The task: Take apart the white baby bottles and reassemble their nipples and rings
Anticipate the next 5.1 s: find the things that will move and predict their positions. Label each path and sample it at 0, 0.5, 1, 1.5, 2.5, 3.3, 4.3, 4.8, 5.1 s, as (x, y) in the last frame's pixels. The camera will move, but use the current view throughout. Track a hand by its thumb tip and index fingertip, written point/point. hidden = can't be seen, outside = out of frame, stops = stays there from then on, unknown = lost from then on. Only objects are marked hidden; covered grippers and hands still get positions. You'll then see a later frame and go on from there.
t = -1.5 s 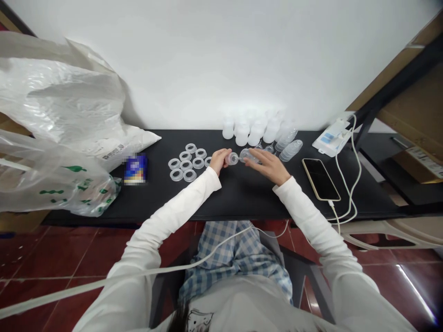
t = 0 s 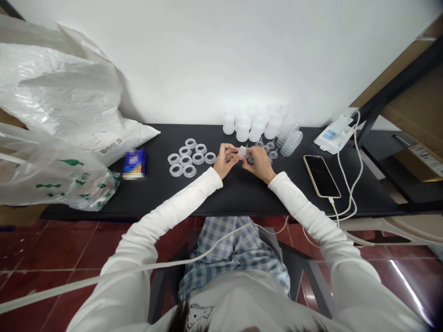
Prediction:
translucent screw ring: (242, 152) (234, 164) (212, 172) hidden hidden hidden hidden hidden hidden
translucent screw ring: (210, 158) (210, 158) (210, 158) hidden hidden (230, 147) stops
clear silicone nipple: (246, 153) (238, 164) (281, 159) hidden hidden hidden hidden hidden hidden
clear silicone nipple: hidden (246, 150) (246, 150) (246, 150) hidden (240, 146) (236, 149) (231, 151) (231, 152)
left hand: (242, 154)/(236, 151) (238, 150)/(236, 163) (215, 176)/(216, 169) (217, 164)/(219, 157) (218, 152)/(216, 142) (227, 143)/(225, 144) (236, 147)/(231, 145) (233, 147)/(229, 147) (233, 149)/(229, 149)
right hand: (242, 158)/(243, 156) (237, 165)/(237, 167) (284, 161)/(281, 157) (262, 159)/(259, 156) (243, 152)/(243, 152) (244, 143)/(240, 140) (234, 146)/(237, 139) (230, 147)/(231, 148) (230, 148)/(232, 151)

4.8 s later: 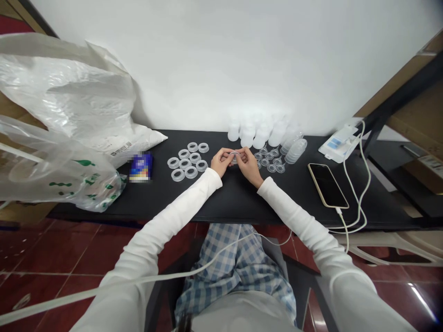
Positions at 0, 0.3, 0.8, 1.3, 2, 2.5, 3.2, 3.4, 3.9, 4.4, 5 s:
translucent screw ring: (235, 155) (235, 156) (236, 155) (237, 154) (235, 155) (236, 154) (236, 155) (235, 155) (237, 156) (235, 156) (257, 146)
clear silicone nipple: (235, 157) (235, 158) (236, 156) (237, 155) (235, 155) (236, 154) (236, 155) (235, 154) (237, 155) (236, 157) (261, 147)
left hand: (237, 153)/(233, 153) (237, 155)/(233, 156) (237, 156)/(230, 153) (236, 158)/(231, 154) (236, 156)/(231, 156) (236, 152)/(232, 155) (238, 154)/(232, 154) (238, 155)/(230, 154) (239, 154)/(231, 155) (237, 152)/(230, 153) (238, 133)/(229, 123)
right hand: (235, 153)/(236, 154) (234, 154)/(236, 157) (236, 152)/(239, 151) (235, 153)/(238, 152) (233, 153)/(237, 153) (236, 150)/(238, 153) (236, 152)/(239, 153) (233, 155)/(236, 152) (233, 155)/(237, 153) (239, 152)/(237, 157) (261, 141)/(263, 144)

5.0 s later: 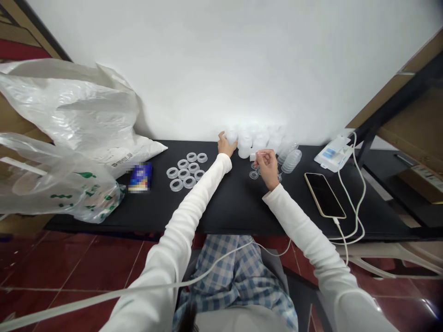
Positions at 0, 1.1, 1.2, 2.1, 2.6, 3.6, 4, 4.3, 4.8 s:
translucent screw ring: (253, 157) (247, 169) (246, 168) (247, 168) (241, 175) (249, 169) (245, 171) (245, 171) (248, 164)
clear silicone nipple: (258, 157) (252, 168) (251, 168) (254, 169) (254, 169) (255, 170) (253, 170) (252, 171) (253, 164)
white baby bottle: (230, 136) (231, 175) (229, 176) (231, 169) (223, 177) (233, 170) (226, 175) (228, 172) (233, 167)
left hand: (236, 142)/(227, 133) (237, 169)/(237, 176) (234, 164)/(238, 181) (237, 173)/(235, 162) (230, 167)/(231, 188) (239, 177)/(237, 161) (235, 162)/(236, 181) (238, 168)/(236, 168) (241, 174)/(238, 161)
right hand: (257, 152)/(260, 154) (255, 167)/(250, 173) (253, 169)/(248, 173) (246, 173)/(242, 163) (245, 177)/(239, 180) (247, 178)/(246, 164) (249, 173)/(240, 169) (243, 175)/(243, 165) (246, 169)/(247, 159)

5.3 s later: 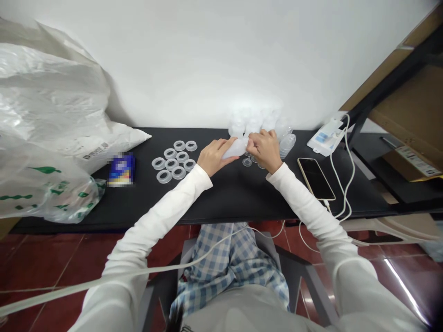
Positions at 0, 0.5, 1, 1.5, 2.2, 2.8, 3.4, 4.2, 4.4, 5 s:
translucent screw ring: (246, 145) (236, 153) (238, 152) (243, 152) (241, 152) (242, 154) hidden hidden hidden hidden
white baby bottle: (234, 148) (224, 153) (224, 155) (224, 162) (228, 155) (229, 157) (233, 161) (228, 159) (227, 169) (153, 100)
clear bottle cap: (283, 151) (283, 151) (248, 153) (249, 150) (247, 151) (247, 153) (247, 157) (242, 154) (245, 162) (144, 89)
left hand: (238, 157)/(234, 140) (223, 156)/(227, 146) (230, 162)/(229, 145) (232, 145)/(240, 165) (237, 160)/(232, 146) (235, 163)/(232, 144) (233, 168)/(235, 149) (233, 167)/(234, 152) (238, 171)/(237, 160) (177, 110)/(162, 104)
right hand: (246, 139)/(248, 146) (281, 136)/(290, 134) (240, 160)/(244, 147) (243, 148)/(241, 146) (243, 131)/(243, 146) (244, 137)/(244, 152) (240, 128)/(245, 147) (239, 141)/(239, 151) (240, 148)/(242, 157) (245, 153)/(244, 157)

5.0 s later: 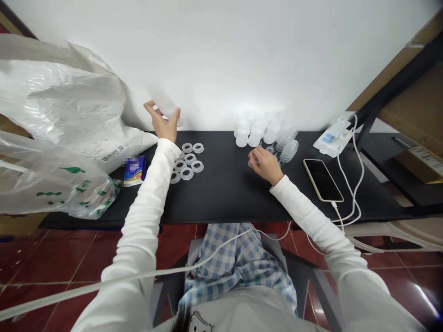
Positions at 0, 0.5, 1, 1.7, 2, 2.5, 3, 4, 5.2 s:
translucent screw ring: (198, 148) (198, 148) (225, 152) (237, 152) (236, 149) (236, 154) stops
clear silicone nipple: (251, 163) (250, 162) (246, 159) (241, 151) (239, 149) (237, 155) stops
white baby bottle: (165, 106) (187, 131) (189, 135) stops
clear bottle cap: (156, 96) (182, 117) stops
left hand: (186, 114)/(172, 109) (195, 139)/(179, 128) (227, 156)/(230, 149) (236, 148)/(230, 151) (238, 150)/(232, 148) (239, 152)/(233, 151) (238, 155)/(232, 152) (240, 154)/(235, 162) (239, 158)/(232, 162)
right hand: (251, 155)/(250, 159) (248, 165)/(249, 162) (246, 160)/(242, 159) (238, 151)/(245, 149) (235, 149)/(240, 148) (236, 151)/(239, 154) stops

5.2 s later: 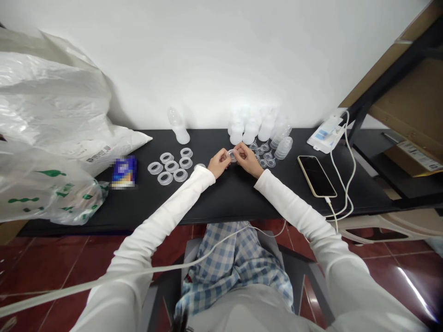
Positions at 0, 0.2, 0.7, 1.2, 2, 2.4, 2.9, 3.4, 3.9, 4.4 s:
translucent screw ring: (233, 155) (230, 154) (230, 152) (233, 153) (230, 152) (233, 152) (247, 143) (242, 144) (244, 149) (240, 156)
clear silicone nipple: (233, 155) (230, 154) (230, 152) (233, 153) (230, 152) (233, 152) (251, 143) (247, 144) (249, 150) hidden
white baby bottle: (237, 134) (237, 134) (237, 134) (237, 134) (237, 134) (237, 134) (236, 132) (225, 142) (227, 151) (223, 156)
left hand: (234, 157)/(226, 160) (231, 157)/(224, 159) (230, 156)/(223, 158) (232, 151)/(224, 158) (234, 153)/(226, 157) (230, 152)/(228, 153) (244, 141)/(231, 129) (222, 149)/(226, 135) (229, 158)/(228, 145) (214, 139)/(218, 152)
right hand: (231, 151)/(234, 153) (229, 154)/(231, 152) (229, 152)/(233, 152) (232, 149)/(235, 152) (231, 152)/(232, 150) (237, 149)/(229, 148) (245, 140)/(250, 140) (246, 146)/(248, 141) (247, 152)/(247, 150) (245, 157)/(240, 160)

